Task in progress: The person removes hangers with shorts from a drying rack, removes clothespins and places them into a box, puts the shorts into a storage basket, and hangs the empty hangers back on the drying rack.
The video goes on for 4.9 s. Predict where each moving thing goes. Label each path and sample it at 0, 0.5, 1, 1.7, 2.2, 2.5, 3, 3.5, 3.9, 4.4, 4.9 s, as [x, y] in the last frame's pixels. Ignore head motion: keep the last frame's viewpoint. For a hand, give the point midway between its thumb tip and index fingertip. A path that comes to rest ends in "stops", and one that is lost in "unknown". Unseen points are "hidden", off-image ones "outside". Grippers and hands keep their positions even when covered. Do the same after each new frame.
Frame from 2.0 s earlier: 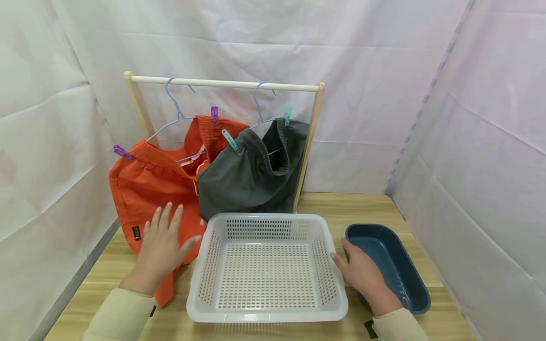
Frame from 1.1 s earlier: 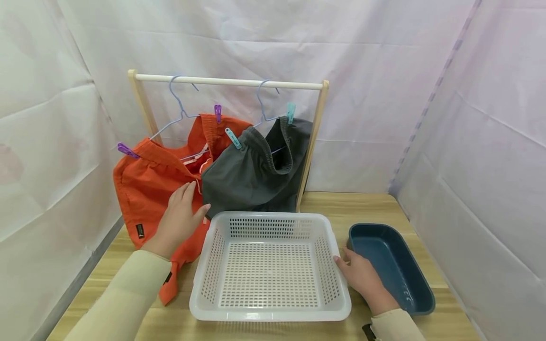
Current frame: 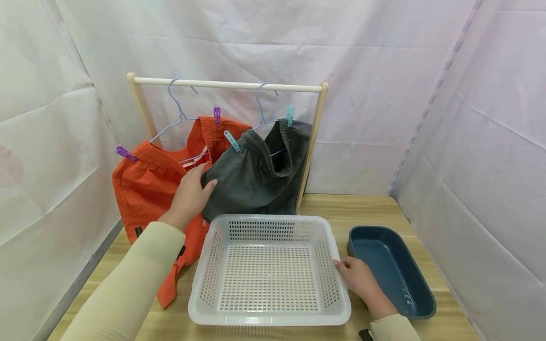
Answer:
dark gray shorts: [254, 179] [254, 179] [254, 179] [254, 179] [254, 178] [254, 178] [251, 174] [249, 172] [245, 172] [242, 174] [238, 175]
light blue wire hanger: [263, 120] [263, 120] [263, 121] [263, 120] [263, 120] [263, 119] [259, 114] [252, 111] [245, 111] [240, 112] [235, 115]
teal clothespin: [290, 116] [290, 116] [289, 115] [290, 115] [289, 115] [289, 115] [284, 110] [280, 106] [275, 105] [272, 106] [271, 108]
teal clothespin: [232, 141] [232, 142] [233, 142] [233, 143] [234, 143] [233, 141] [227, 136] [220, 133] [212, 134] [204, 137] [197, 140]
left hand: [209, 173] [213, 167] [219, 166] [219, 166] [219, 168] [217, 164] [211, 159] [202, 156] [194, 160] [186, 163] [178, 168]

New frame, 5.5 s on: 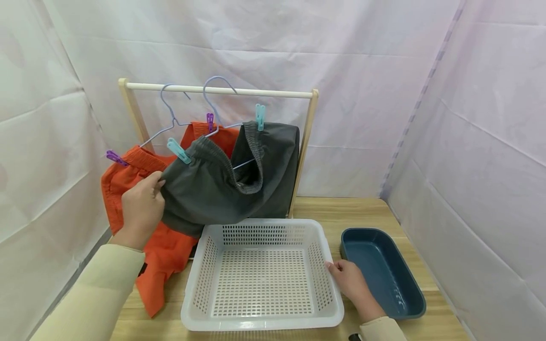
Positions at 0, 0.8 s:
teal clothespin: [260, 117] [267, 130]
teal clothespin: [179, 151] [172, 161]

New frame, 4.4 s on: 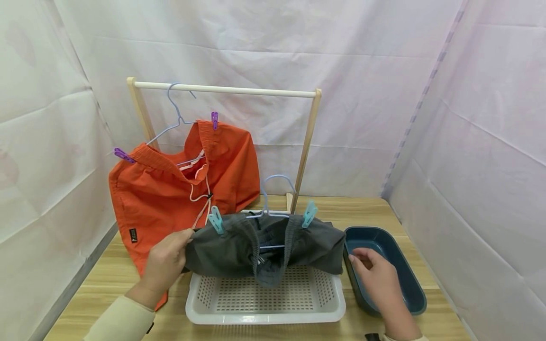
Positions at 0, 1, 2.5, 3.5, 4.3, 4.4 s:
light blue wire hanger: [265, 209] [276, 231] [269, 234] stops
teal clothespin: [309, 215] [315, 236] [309, 237] [309, 239] stops
teal clothespin: [217, 221] [229, 240] [226, 245] stops
left hand: [187, 237] [201, 256] [200, 264] stops
right hand: [353, 256] [338, 252] [316, 235] stops

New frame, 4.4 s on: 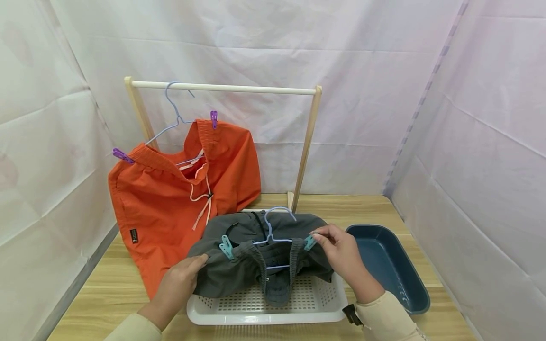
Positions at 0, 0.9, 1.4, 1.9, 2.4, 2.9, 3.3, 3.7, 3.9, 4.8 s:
teal clothespin: [311, 242] [322, 229] [334, 228] [349, 227] [358, 227] [359, 230] [358, 234] [356, 241] [356, 243] hidden
right hand: [314, 238] [325, 230] [337, 227] [350, 225] [357, 227] [357, 232] [355, 238] [355, 245] [355, 247] [359, 248]

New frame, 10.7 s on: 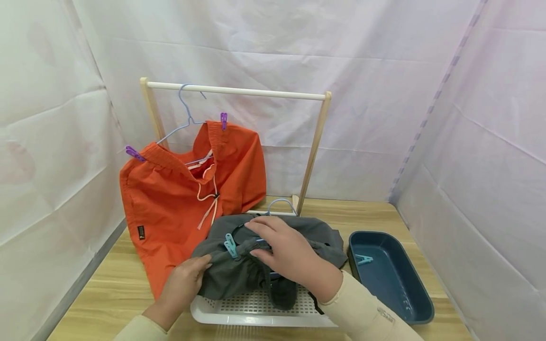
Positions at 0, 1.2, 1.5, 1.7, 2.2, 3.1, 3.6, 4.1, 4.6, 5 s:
right hand: [247, 242] [225, 243] [224, 243] [224, 245] [224, 249] [225, 251] [224, 250] [223, 248] [225, 244] [228, 240]

